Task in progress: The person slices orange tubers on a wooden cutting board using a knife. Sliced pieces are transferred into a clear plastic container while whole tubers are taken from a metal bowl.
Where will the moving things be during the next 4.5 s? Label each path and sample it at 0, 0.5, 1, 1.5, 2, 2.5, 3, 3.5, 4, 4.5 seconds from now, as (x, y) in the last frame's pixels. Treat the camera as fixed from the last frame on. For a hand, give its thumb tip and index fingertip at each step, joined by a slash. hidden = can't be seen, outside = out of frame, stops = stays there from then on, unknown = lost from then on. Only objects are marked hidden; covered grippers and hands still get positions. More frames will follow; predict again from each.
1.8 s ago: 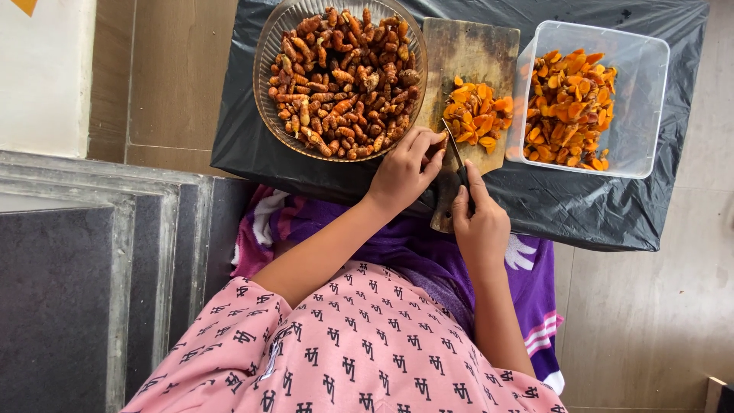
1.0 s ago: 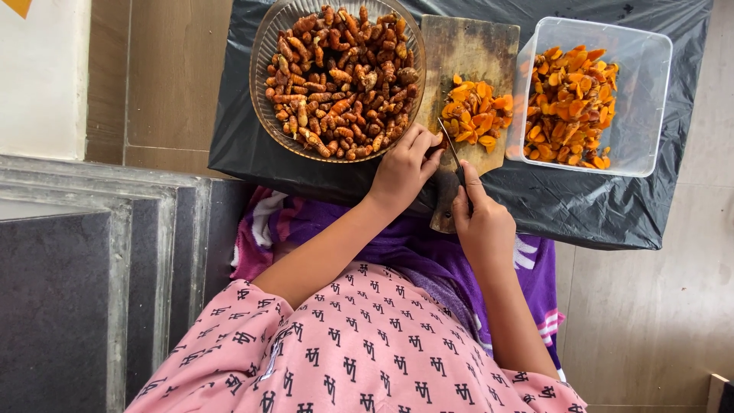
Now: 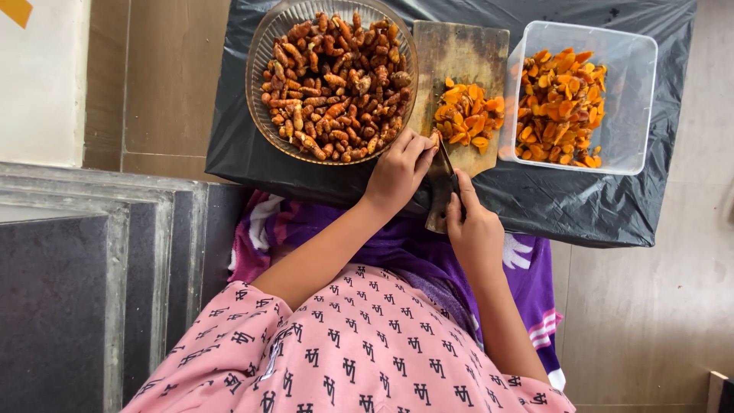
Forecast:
small black-handled knife: (448, 166) (448, 165) (450, 170) (447, 163) (445, 165) (480, 149) (467, 148) (485, 138) (472, 143) (487, 141)
left hand: (436, 148)/(429, 151) (433, 148)/(429, 149) (436, 150)/(429, 152) (433, 147)/(429, 152) (433, 147)/(427, 150) (435, 148)/(429, 150) (435, 147)/(428, 149) (436, 148)/(430, 150) (428, 144)/(461, 128) (433, 148)/(450, 124)
right hand: (457, 198)/(457, 164) (454, 197)/(455, 164) (455, 201)/(455, 168) (454, 199)/(455, 165) (450, 196)/(452, 165) (486, 182)/(488, 156) (483, 173)/(469, 148) (479, 176)/(493, 143) (481, 181)/(488, 148) (488, 180)/(501, 147)

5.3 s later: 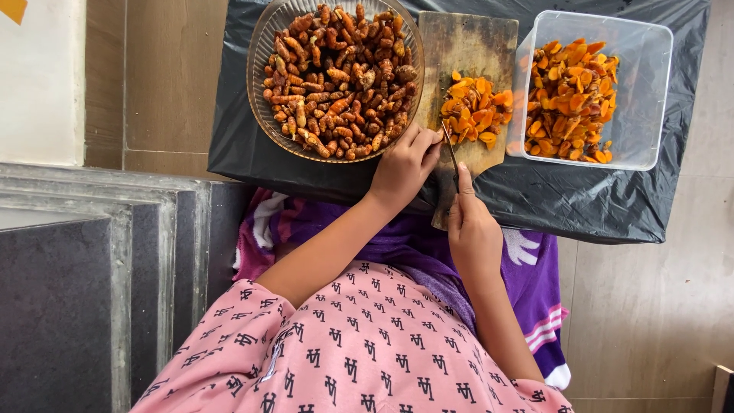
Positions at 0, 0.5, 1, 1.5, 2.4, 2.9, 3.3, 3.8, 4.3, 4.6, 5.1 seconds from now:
small black-handled knife: (453, 158) (452, 155) (448, 148) (456, 159) (450, 156) (451, 161) (448, 155) (457, 162) (452, 159) (450, 159) (475, 146)
right hand: (457, 200)/(460, 163) (457, 198)/(457, 159) (454, 183)/(453, 146) (461, 199)/(462, 161) (456, 196)/(457, 158) (458, 202)/(460, 164) (454, 190)/(454, 153) (463, 198)/(464, 162) (461, 199)/(458, 162) (458, 196)/(456, 160) (478, 163)/(485, 132)

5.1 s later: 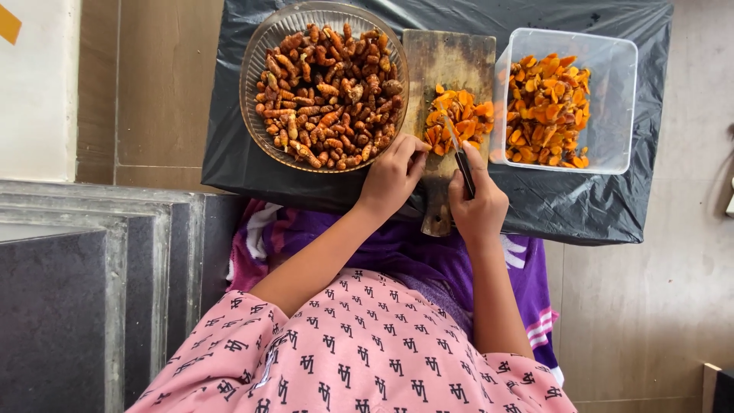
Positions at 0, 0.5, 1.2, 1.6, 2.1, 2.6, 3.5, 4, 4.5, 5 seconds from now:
small black-handled knife: (459, 154) (455, 148) (460, 146) (456, 182) (455, 188) (519, 147) (477, 220) (511, 221) (514, 228) (511, 221)
left hand: (426, 151)/(422, 156) (433, 164)/(444, 153) (436, 158)/(439, 126) (410, 190)/(403, 161) (407, 187)/(397, 151) (411, 185)/(398, 146) (401, 199)/(404, 169) (415, 194)/(404, 174) (443, 185)/(421, 156) (446, 176)/(422, 145)
right hand: (462, 170)/(467, 140) (456, 167)/(465, 151) (462, 168)/(473, 153) (426, 213)/(467, 201) (425, 214)/(463, 208) (496, 157)/(515, 167) (442, 228)/(462, 237) (458, 229)/(479, 239) (458, 233)/(479, 246) (457, 225)/(478, 238)

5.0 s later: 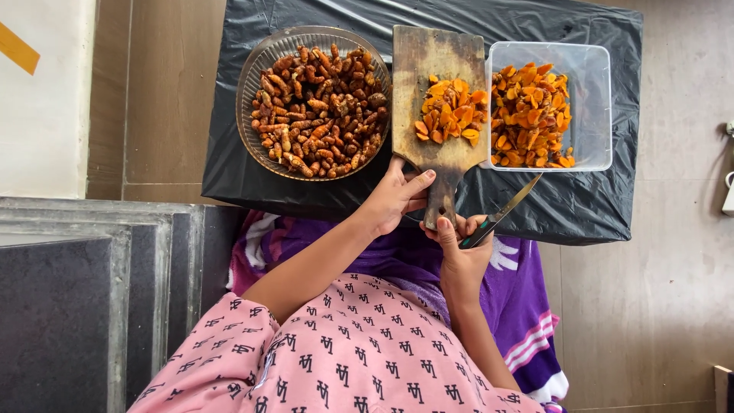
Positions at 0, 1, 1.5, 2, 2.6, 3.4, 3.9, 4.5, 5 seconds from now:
small black-handled knife: (499, 215) (547, 164) (555, 170) (583, 164) (501, 160) (531, 106) (540, 131) (560, 142) (550, 114)
wooden cutting board: (440, 109) (440, 110) (442, 105) (475, 87) (509, 83) (523, 86) (515, 85) (480, 76) (444, 132)
pile of orange tuber slices: (452, 111) (454, 112) (454, 107) (488, 92) (521, 87) (563, 92) hidden hidden hidden
left hand: (435, 173)/(412, 145) (435, 177)/(411, 148) (435, 177)/(412, 144) (459, 167)/(441, 132) (488, 156)/(471, 121) (505, 165)/(489, 120) (500, 167)/(483, 120) (473, 162)/(456, 124) (437, 213)/(435, 188)
right hand: (447, 221)/(468, 232) (510, 158)/(530, 181) (512, 157)/(536, 182) (557, 180)/(580, 185) (524, 176)/(505, 177) (530, 130)/(542, 121) (538, 152)/(544, 147) (563, 161)/(568, 156) (551, 126)/(557, 125)

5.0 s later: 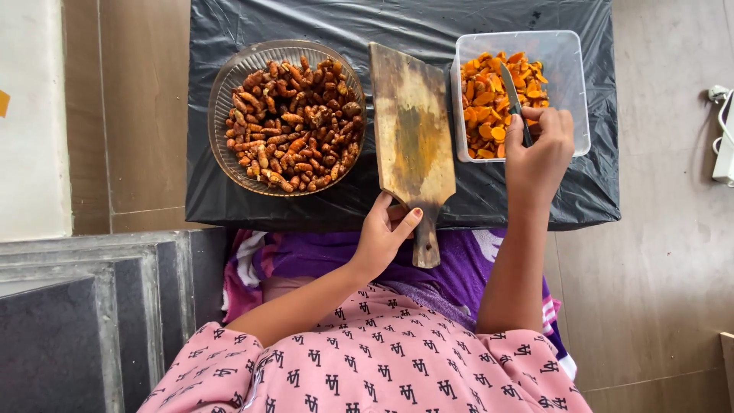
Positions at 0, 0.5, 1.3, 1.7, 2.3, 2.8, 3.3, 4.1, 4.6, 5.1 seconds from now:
small black-handled knife: (515, 107) (538, 122) (431, 144) (400, 149) stops
wooden cutting board: (414, 135) (412, 126) (399, 121) stops
left hand: (417, 216)/(413, 191) (412, 195)/(403, 193) (359, 158)/(370, 135) (274, 109)/(271, 71) (266, 108)/(280, 99) (289, 119)/(284, 107) (290, 110)/(292, 106) (292, 124)/(292, 117) (277, 104)/(284, 103) (280, 120)/(283, 109)
right hand: (517, 118)/(522, 117) (543, 133)/(546, 130) (439, 160)/(442, 148) (406, 167)/(409, 153) stops

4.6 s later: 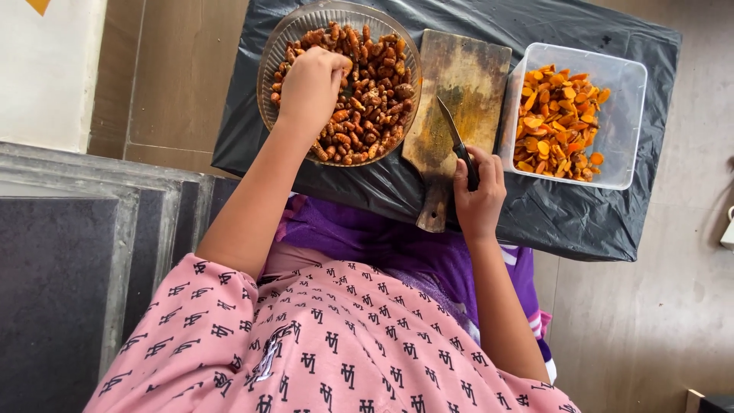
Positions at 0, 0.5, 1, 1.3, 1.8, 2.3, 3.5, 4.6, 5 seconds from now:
small black-handled knife: (458, 142) (455, 142) (454, 144) (454, 143) (465, 141) (463, 140) (456, 151) (454, 165) (457, 153)
small orange tuber: hidden hidden (353, 80) (365, 58) (449, 125) stops
left hand: (339, 70)/(346, 71) (331, 88)/(337, 77) (347, 90)/(353, 83) (365, 69)/(366, 52) (451, 137)/(451, 123) (446, 143)/(445, 135) (447, 139)/(446, 131) stops
right hand: (460, 163)/(468, 149) (457, 162)/(466, 148) (455, 163)/(464, 149) (457, 163)/(466, 149) (467, 163)/(475, 141) (466, 170)/(473, 142) (456, 180)/(464, 147) (454, 190)/(460, 157) (457, 183)/(462, 150)

